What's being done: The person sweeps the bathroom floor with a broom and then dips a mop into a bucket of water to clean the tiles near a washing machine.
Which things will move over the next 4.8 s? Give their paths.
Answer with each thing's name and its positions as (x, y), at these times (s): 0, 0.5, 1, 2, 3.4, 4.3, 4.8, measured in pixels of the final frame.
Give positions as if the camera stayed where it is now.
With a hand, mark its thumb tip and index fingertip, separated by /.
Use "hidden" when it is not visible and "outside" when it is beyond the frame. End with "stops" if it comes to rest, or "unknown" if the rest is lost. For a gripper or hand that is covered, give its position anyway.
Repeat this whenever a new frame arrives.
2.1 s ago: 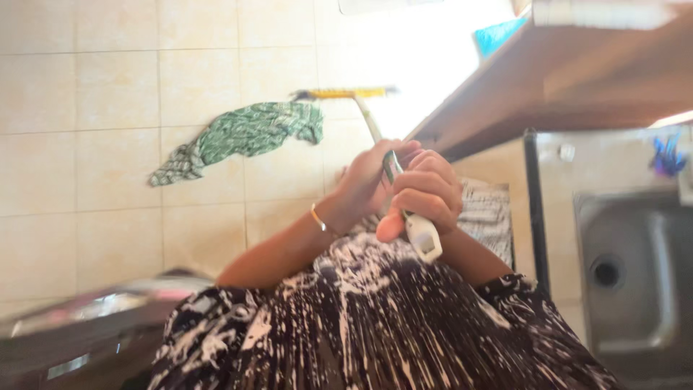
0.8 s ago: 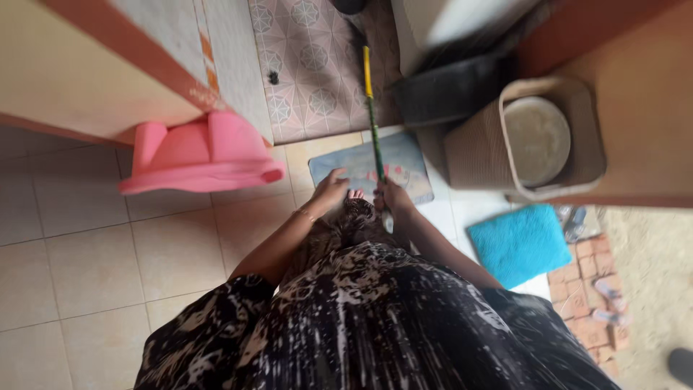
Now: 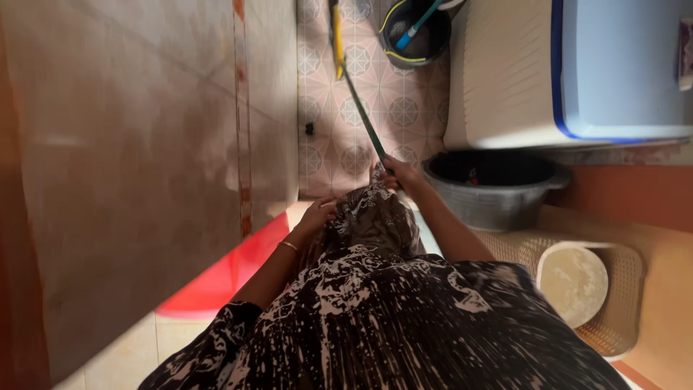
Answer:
broom with green handle, yellow head and black bristles: (358, 103) (372, 24) outside outside outside outside outside
left hand: (335, 204)/(333, 197) (349, 59)/(347, 58) outside outside outside outside outside
right hand: (386, 161)/(381, 162) (377, 62)/(378, 60) outside outside outside outside outside

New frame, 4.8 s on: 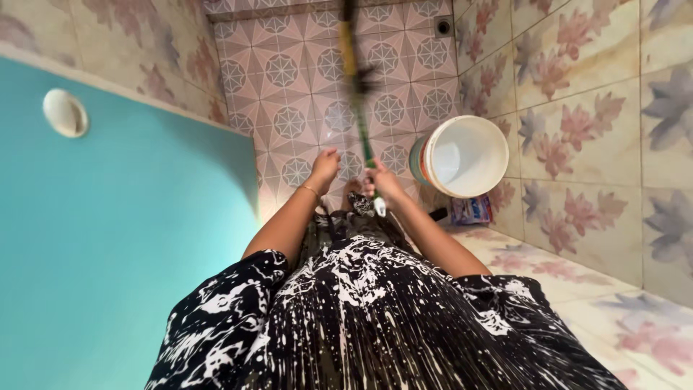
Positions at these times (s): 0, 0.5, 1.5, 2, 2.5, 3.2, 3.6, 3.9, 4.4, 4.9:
broom with green handle, yellow head and black bristles: (361, 114) (300, 84) (384, 83) (432, 62) (412, 147) (372, 214) (364, 228) (347, 209) (386, 60) (280, 84)
left hand: (340, 152)/(338, 145) (322, 113)/(332, 117) (385, 106)/(388, 111) (391, 113)/(393, 118) (384, 149)/(380, 154) (351, 213)/(356, 206) (343, 205)/(348, 197) (341, 177)/(348, 172) (334, 108)/(338, 101) (328, 69)/(325, 57)
right hand: (366, 169)/(365, 155) (315, 103)/(312, 112) (399, 114)/(394, 111) (396, 127)/(411, 121) (380, 204)/(392, 193) (341, 229)/(348, 224) (321, 268)/(329, 259) (314, 209)/(319, 208) (337, 116)/(351, 110) (297, 110)/(294, 108)

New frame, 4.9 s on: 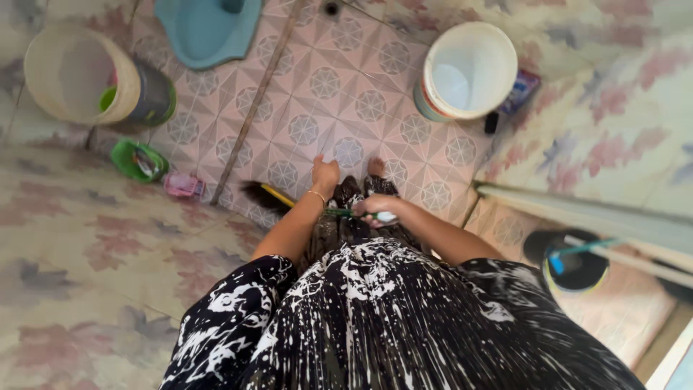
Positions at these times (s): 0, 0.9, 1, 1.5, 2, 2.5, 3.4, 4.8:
broom with green handle, yellow head and black bristles: (327, 212) (357, 100) (364, 120) (386, 57) (463, 193) (461, 232) (551, 387) (606, 388)
left hand: (335, 162)/(321, 156) (348, 132)/(337, 128) (347, 128)/(337, 126) (345, 142)/(333, 135) (396, 158)/(388, 145) (446, 204)/(445, 189) (503, 264)/(503, 253) (584, 336)/(581, 327)
right hand: (356, 213)/(350, 212) (415, 124)/(404, 116) (421, 122)/(410, 121) (416, 134)/(415, 111) (517, 266)/(522, 270) (463, 287)/(460, 288) outside (553, 381)/(552, 379)

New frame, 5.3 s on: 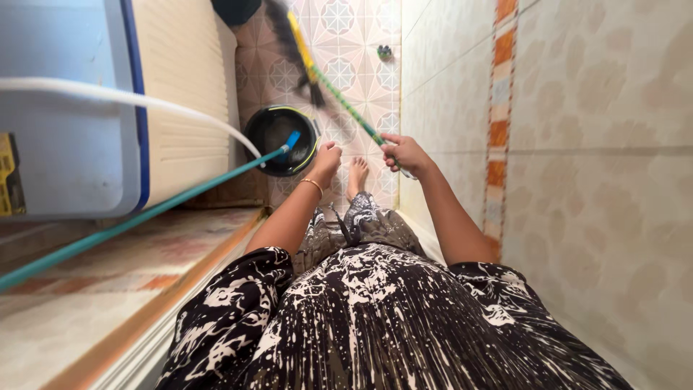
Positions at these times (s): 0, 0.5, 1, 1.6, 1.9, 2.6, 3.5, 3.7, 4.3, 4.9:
broom with green handle, yellow head and black bristles: (334, 92) (399, 18) (309, 79) outside outside outside (308, 157) (329, 174) (312, 193) (289, 147)
left hand: (340, 151)/(335, 142) (348, 121)/(340, 115) (342, 114)/(333, 108) (323, 66)/(316, 66) (311, 51)/(305, 51) (314, 47)/(307, 52) (333, 127)/(328, 135) (338, 143)/(336, 150) (342, 169)/(337, 174) (287, 137)/(279, 144)
right hand: (383, 148)/(380, 135) (406, 66)/(406, 54) (373, 100)/(364, 95) (385, 24)/(381, 22) (363, 26)/(362, 24) outside (354, 91)/(340, 102) (351, 88)/(343, 105) (342, 143)/(337, 153) (268, 101)/(287, 117)

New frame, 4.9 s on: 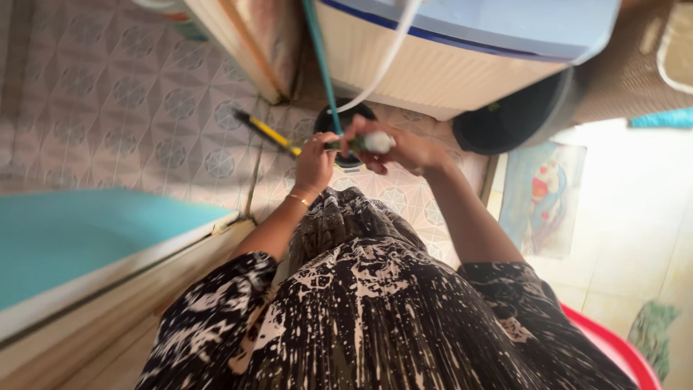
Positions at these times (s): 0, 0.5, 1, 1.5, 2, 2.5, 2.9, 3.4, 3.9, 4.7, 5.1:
broom with green handle, yellow head and black bristles: (328, 145) (396, 168) (446, 188) (503, 221) (584, 297) (551, 297) (571, 315) (571, 357) (571, 368) (569, 346) (570, 379)
left hand: (340, 145)/(335, 136) (438, 187)/(446, 159) (534, 217)/(546, 195) (593, 211)/(622, 200) (602, 231)/(626, 228) (592, 256)/(600, 255) (602, 266)/(608, 264) (601, 264)/(604, 260) (603, 264)/(604, 259) (599, 257)/(601, 251) (601, 257)/(602, 252)
right hand: (363, 140)/(348, 152) (437, 185)/(439, 183) (565, 212)/(577, 203) (664, 247)/(680, 244) outside (676, 352)/(689, 355) outside outside outside outside outside

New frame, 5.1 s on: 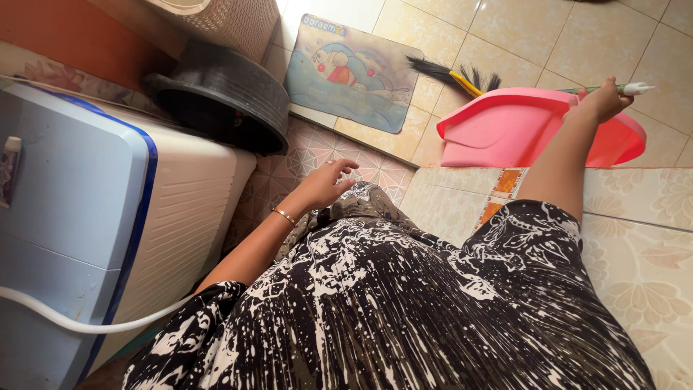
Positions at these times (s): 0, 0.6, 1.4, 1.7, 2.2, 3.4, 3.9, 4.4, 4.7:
broom with green handle, yellow head and black bristles: (558, 91) (524, 92) (493, 93) (469, 83) (469, 83) hidden hidden hidden hidden
mop with teal handle: (135, 347) (135, 347) (135, 347) (135, 347) (135, 347) (135, 347) (118, 323) (138, 333) (152, 340)
left hand: (354, 182)/(355, 165) (407, 151)/(413, 133) (450, 156)/(460, 142) (438, 144)/(446, 127) (301, 117)/(303, 112) outside outside outside outside
right hand: (615, 78)/(625, 84) (615, 80)/(647, 84) (607, 87)/(645, 90) (568, 81)/(612, 68) (306, 108)/(299, 100) outside outside unknown

